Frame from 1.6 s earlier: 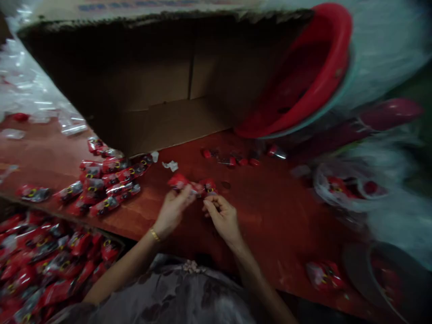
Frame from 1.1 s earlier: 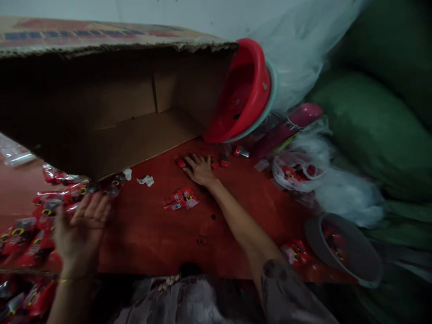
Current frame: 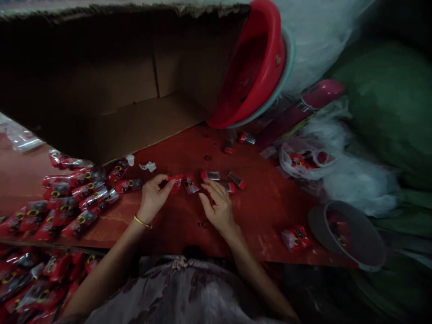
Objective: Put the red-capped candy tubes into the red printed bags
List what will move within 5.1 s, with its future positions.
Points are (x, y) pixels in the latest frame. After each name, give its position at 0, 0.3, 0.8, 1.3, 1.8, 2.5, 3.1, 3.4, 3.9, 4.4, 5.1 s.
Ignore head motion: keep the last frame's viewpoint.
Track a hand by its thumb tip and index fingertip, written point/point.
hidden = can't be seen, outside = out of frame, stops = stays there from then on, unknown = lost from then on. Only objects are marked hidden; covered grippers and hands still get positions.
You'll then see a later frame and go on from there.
red printed bag: (177, 183) (189, 183) (195, 185) (198, 184) (188, 186) (183, 182) (191, 189) (192, 183) (186, 180) (170, 185) hidden
red-capped candy tube: (210, 176) (210, 176) (210, 176) (210, 176) (210, 176) (210, 185) (208, 203) (207, 197) (198, 189) (177, 187) hidden
left hand: (174, 180)/(173, 181) (190, 178)/(186, 178) (197, 180)/(198, 187) (198, 186)/(198, 188) (193, 185)/(192, 184) (182, 176)/(180, 178) (191, 181)/(191, 184) (201, 189)/(198, 184) (196, 184)/(196, 184) (177, 185)/(179, 189) (194, 187)/(196, 180)
right hand: (202, 194)/(199, 186) (193, 191)/(189, 191) (205, 190)/(201, 187) (204, 190)/(200, 190) (200, 186)/(194, 192) (210, 188)/(210, 178) (204, 209)/(202, 194) (202, 201)/(203, 187) (200, 198)/(198, 195) (184, 196)/(191, 197) (211, 194)/(211, 189)

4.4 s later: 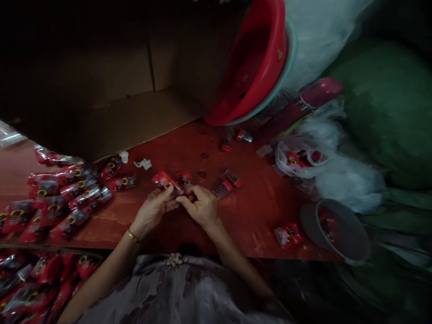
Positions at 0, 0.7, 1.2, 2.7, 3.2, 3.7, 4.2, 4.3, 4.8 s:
red printed bag: (185, 179) (188, 179) (192, 178) (199, 182) (198, 185) (199, 191) (203, 178) (203, 176) (197, 178)
red-capped candy tube: (223, 189) (223, 189) (223, 189) (234, 186) (227, 204) (215, 206) (212, 194) (212, 194) (207, 191)
left hand: (173, 184)/(175, 188) (191, 185)/(193, 178) (190, 183)/(192, 176) (198, 177)/(193, 181) (195, 179)/(193, 183) (199, 184)/(198, 185) (206, 191)/(203, 186) (202, 188)/(203, 186) (197, 183)/(202, 188)
right hand: (180, 195)/(187, 196) (207, 192)/(207, 187) (194, 186)/(193, 185) (227, 189)/(236, 191) (227, 206)/(225, 202) (216, 206)/(215, 202) (213, 198)/(210, 196) (211, 198)/(209, 196) (207, 196)/(205, 194)

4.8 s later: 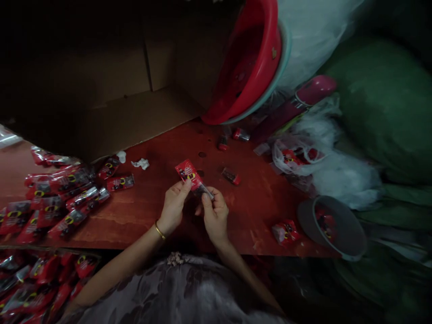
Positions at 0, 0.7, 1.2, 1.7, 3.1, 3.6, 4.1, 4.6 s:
red printed bag: (190, 176) (180, 182) (80, 193) stops
red printed bag: hidden (190, 179) (190, 179) (188, 180) (190, 180) (189, 183) (189, 185) (193, 192)
red-capped candy tube: (202, 189) (187, 189) hidden hidden hidden hidden hidden hidden
red-capped candy tube: (231, 176) (231, 176) (231, 176) (231, 176) (227, 174) (220, 182) (220, 191) (206, 208)
left hand: (193, 182)/(198, 187) (192, 186)/(199, 191) (96, 175)/(112, 172) (186, 190)/(186, 181) (190, 176)/(185, 182) (187, 177)/(183, 181) (187, 178)/(185, 183) (194, 185)/(192, 191)
right hand: (203, 194)/(201, 193) (190, 197)/(195, 197) (210, 180)/(214, 174) (194, 185)/(189, 181) (227, 181)/(222, 171) (219, 188)/(228, 176) (224, 195)/(219, 187) (211, 206)/(203, 203)

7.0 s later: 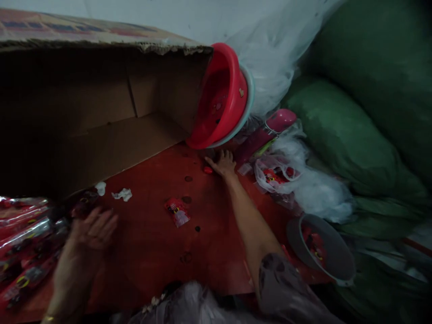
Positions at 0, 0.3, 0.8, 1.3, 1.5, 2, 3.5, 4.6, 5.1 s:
red printed bag: (178, 212) (180, 214) (177, 214) (173, 212) (169, 219) (166, 232) (167, 241) (161, 228) (68, 224)
red-capped candy tube: (209, 168) (201, 201) (201, 218) (195, 227) (195, 227) (195, 227) (182, 263) (164, 239) hidden
left hand: (77, 218)/(103, 210) (181, 220)/(181, 206) (175, 216)/(178, 209) (176, 225)/(177, 213) (174, 228)/(173, 229) (174, 239)/(173, 234) (165, 233)/(170, 229) (172, 239)/(175, 235) (73, 225)/(89, 221)
right hand: (206, 157)/(221, 150) (199, 183)/(212, 171) (192, 213)/(194, 201) (184, 221)/(181, 226) (181, 229)/(180, 242) (176, 235)/(178, 251) (190, 253)/(188, 262) (173, 239)/(183, 237) (202, 202)/(208, 191)

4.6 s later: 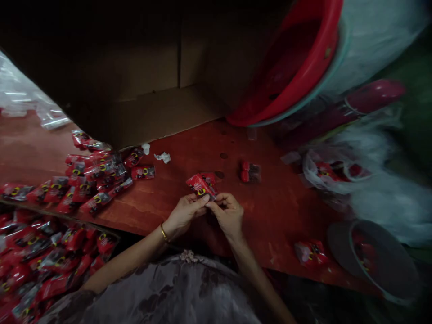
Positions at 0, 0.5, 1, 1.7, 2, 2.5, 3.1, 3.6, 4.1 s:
red printed bag: (201, 186) (128, 166) (112, 177) stops
red printed bag: (210, 178) (210, 178) (208, 182) (215, 177) (209, 179) (221, 178) (211, 181) (216, 183) (218, 189)
red-capped candy tube: (251, 176) (249, 174) (238, 193) (248, 188) (248, 188) (248, 188) (247, 189) (247, 209) (233, 218)
left hand: (211, 197)/(210, 197) (130, 169)/(141, 169) (211, 187)/(215, 181) (211, 185)/(209, 171) (208, 188)/(209, 178) (215, 183)/(216, 179) (215, 178)/(210, 180) (218, 179)/(214, 183) (221, 188)/(218, 194)
right hand: (207, 200)/(215, 201) (238, 176)/(245, 169) (233, 194)/(235, 188) (219, 183)/(215, 191) (219, 184)/(215, 188) (229, 183)/(224, 192) (245, 193)/(237, 180) (247, 213)/(242, 219) (234, 223)/(234, 230)

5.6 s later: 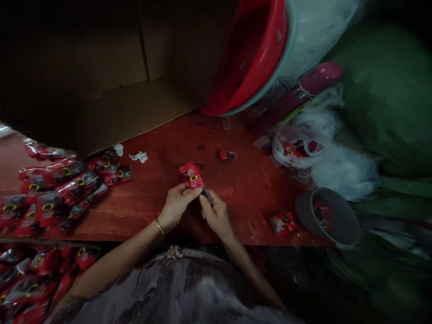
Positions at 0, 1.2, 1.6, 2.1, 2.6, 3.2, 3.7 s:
red printed bag: (192, 176) (181, 176) (182, 180) (150, 176) hidden hidden hidden
red-capped candy tube: (203, 192) (192, 187) (189, 188) (155, 180) hidden hidden hidden
red-capped candy tube: (227, 155) (227, 155) (227, 155) (227, 155) (213, 165) stops
left hand: (203, 189)/(199, 185) (192, 183)/(200, 189) (194, 187)/(193, 195) (160, 177)/(165, 176) (192, 179)/(192, 170) (189, 175)/(192, 167) (191, 176)/(191, 178)
right hand: (202, 196)/(201, 201) (191, 192)/(189, 196) (190, 197)/(191, 199) (184, 178)/(190, 174) (206, 174)/(213, 161) (196, 175)/(193, 173) (196, 180)/(194, 188)

